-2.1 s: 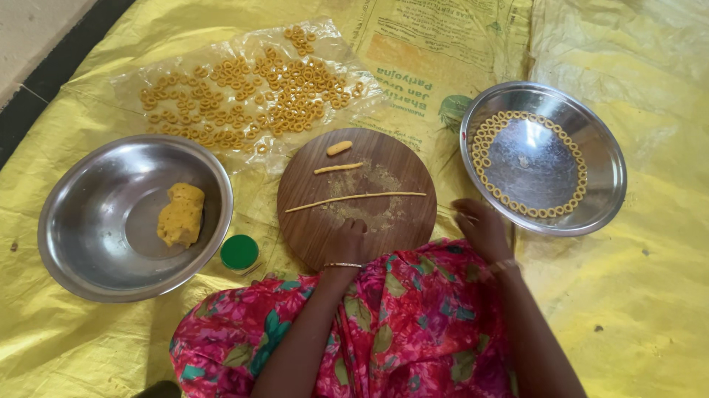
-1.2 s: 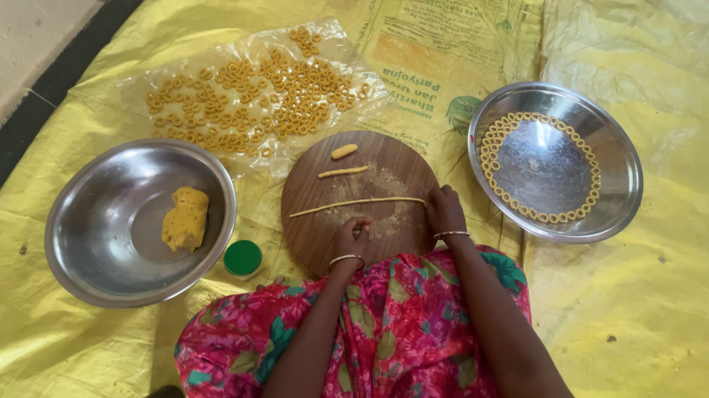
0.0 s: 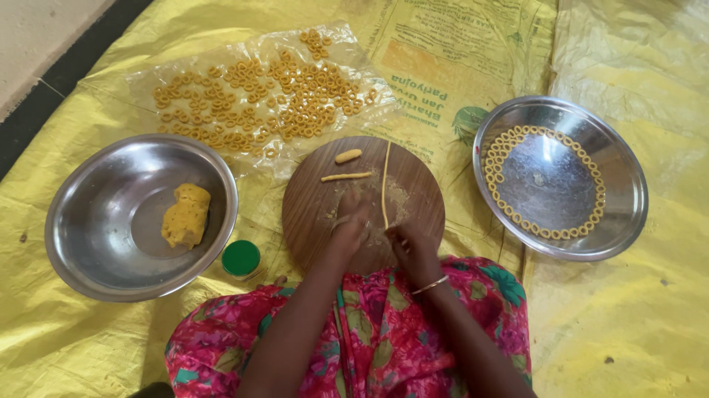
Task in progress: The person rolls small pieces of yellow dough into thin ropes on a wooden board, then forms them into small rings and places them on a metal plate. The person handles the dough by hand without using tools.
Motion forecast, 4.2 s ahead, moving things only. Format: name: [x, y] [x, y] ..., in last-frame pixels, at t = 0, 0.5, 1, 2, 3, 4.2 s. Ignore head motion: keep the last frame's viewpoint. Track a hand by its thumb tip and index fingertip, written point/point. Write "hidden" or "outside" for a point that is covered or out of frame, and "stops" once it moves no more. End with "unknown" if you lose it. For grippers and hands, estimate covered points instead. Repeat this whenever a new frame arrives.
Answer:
long thin yellow dough rope: [384, 186] [367, 181] [368, 187] [365, 185] [367, 183] [362, 192]
left hand: [370, 198]/[363, 188] [356, 215]/[362, 224] [355, 215]/[357, 215] stops
right hand: [392, 237]/[389, 232] [363, 242]/[358, 234] [372, 228]/[369, 220] [361, 222]/[358, 216] [361, 229]/[359, 218] [362, 219]/[362, 212]

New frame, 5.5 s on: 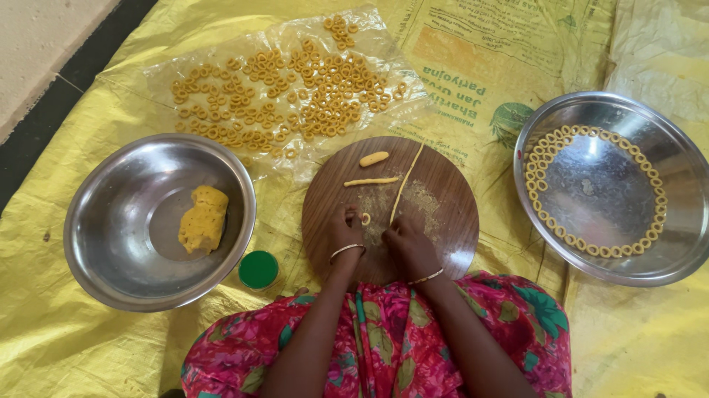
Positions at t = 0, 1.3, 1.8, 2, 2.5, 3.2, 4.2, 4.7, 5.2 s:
small yellow dough ring: hidden [395, 227] [394, 224] [394, 224] [393, 223] [391, 221] [394, 225] [389, 219] [378, 213]
left hand: [359, 213]/[357, 207] [388, 217]/[391, 214] [391, 219]/[394, 215] [392, 220]/[393, 217] [391, 221]/[387, 216] [390, 216]/[388, 213] [388, 217]/[387, 211] [383, 217]/[380, 208] [379, 210]/[372, 203]
right hand: [390, 245]/[388, 239] [406, 224]/[402, 221] [398, 224]/[399, 221] [400, 222]/[400, 219] [397, 227]/[394, 218] [398, 221]/[396, 215] [404, 219]/[401, 211] [398, 222]/[392, 221] [400, 221]/[399, 211]

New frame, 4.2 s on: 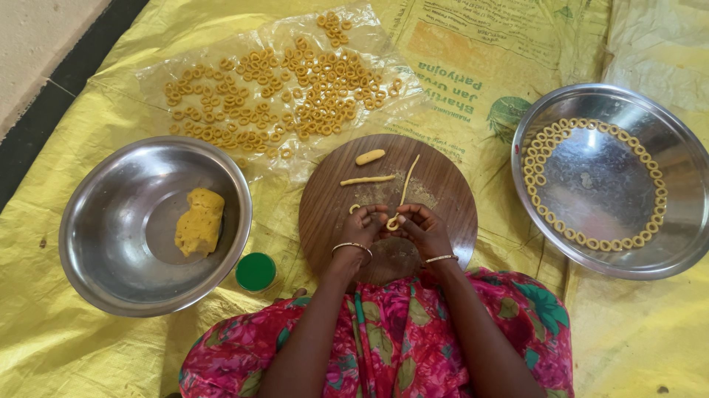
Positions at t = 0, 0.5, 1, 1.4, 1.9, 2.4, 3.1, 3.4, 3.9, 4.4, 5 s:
long thin yellow dough rope: [405, 186] [405, 186] [405, 186] [404, 193] [396, 194] [395, 195] [394, 195] [396, 193] [400, 199] stops
small yellow dough ring: [392, 223] [387, 218] [376, 212] [379, 216] [359, 193] stops
left hand: [386, 216]/[385, 210] [381, 216]/[379, 207] [377, 209]/[370, 202] [379, 215]/[375, 211] [373, 210]/[385, 218] [385, 218]/[389, 209] [386, 218]/[387, 215] [390, 219]/[389, 216] [376, 211]/[372, 209] [385, 213]/[384, 210] [390, 219]/[387, 207]
right hand: [401, 217]/[399, 210] [396, 221]/[390, 220] [398, 220]/[397, 210] [382, 240]/[377, 220] [386, 236]/[383, 229] [403, 220]/[398, 215] [394, 220]/[394, 216] [397, 221]/[390, 211] [393, 225]/[391, 218] [395, 217]/[394, 212] [403, 214]/[401, 208]

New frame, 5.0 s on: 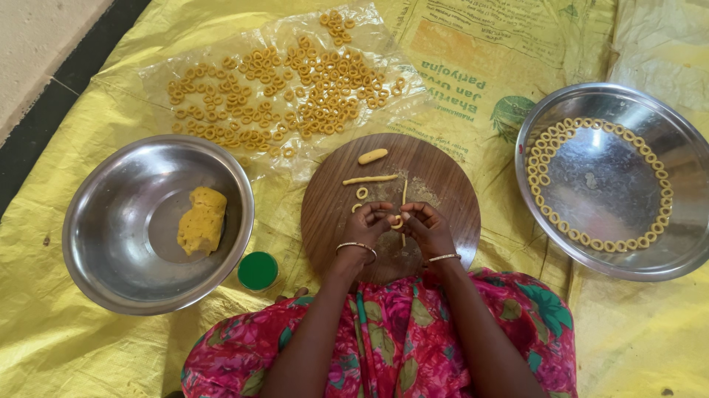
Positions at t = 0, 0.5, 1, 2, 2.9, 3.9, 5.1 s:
long thin yellow dough rope: [403, 200] [403, 200] [403, 200] [403, 200] [405, 206] [392, 224] [393, 221]
left hand: [393, 219]/[390, 207] [389, 216]/[389, 209] [394, 221]/[391, 214] [390, 219]/[386, 208] [373, 233]/[382, 214] [381, 215]/[385, 211] [391, 219]/[392, 216]
right hand: [406, 215]/[403, 208] [406, 216]/[403, 210] [406, 215]/[403, 209] [407, 214]/[404, 209] [422, 213]/[425, 210] [405, 228]/[400, 219] [402, 221]/[393, 208]

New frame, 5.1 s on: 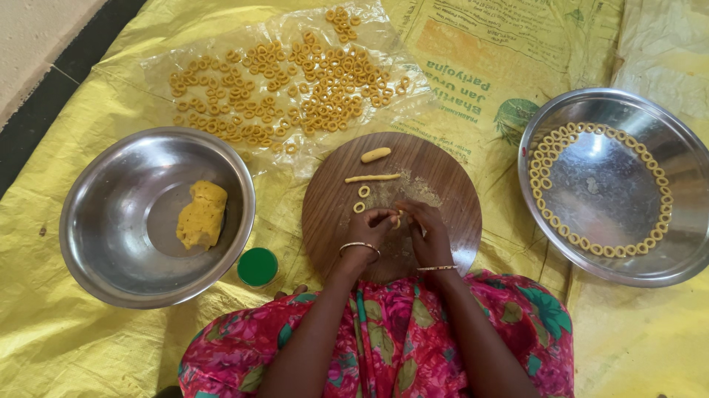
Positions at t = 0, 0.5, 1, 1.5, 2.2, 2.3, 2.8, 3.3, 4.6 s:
long thin yellow dough rope: [398, 219] hidden hidden hidden hidden hidden [420, 215] hidden [389, 209]
left hand: [395, 218]/[396, 214] [388, 216]/[385, 213] [388, 212]/[388, 208] [394, 218]/[396, 215] [392, 214]/[393, 208] [394, 216]/[393, 208] [380, 204]/[380, 202] [384, 209]/[381, 205] [380, 209]/[386, 207]
right hand: [407, 219]/[399, 206] [402, 225]/[401, 215] [402, 219]/[403, 209] [406, 217]/[410, 204] [406, 217]/[408, 204] [407, 217]/[408, 204] [447, 203]/[448, 197] [407, 226]/[407, 216] [404, 220]/[399, 211]

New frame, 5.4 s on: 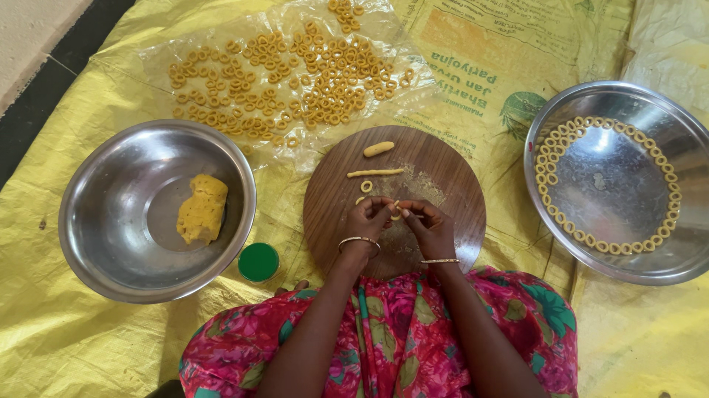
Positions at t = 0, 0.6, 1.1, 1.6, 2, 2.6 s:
right hand: [405, 212]/[402, 204] [404, 214]/[401, 207] [400, 216]/[402, 213] [435, 201]/[437, 200] [407, 215]/[408, 207] [404, 213]/[401, 209]

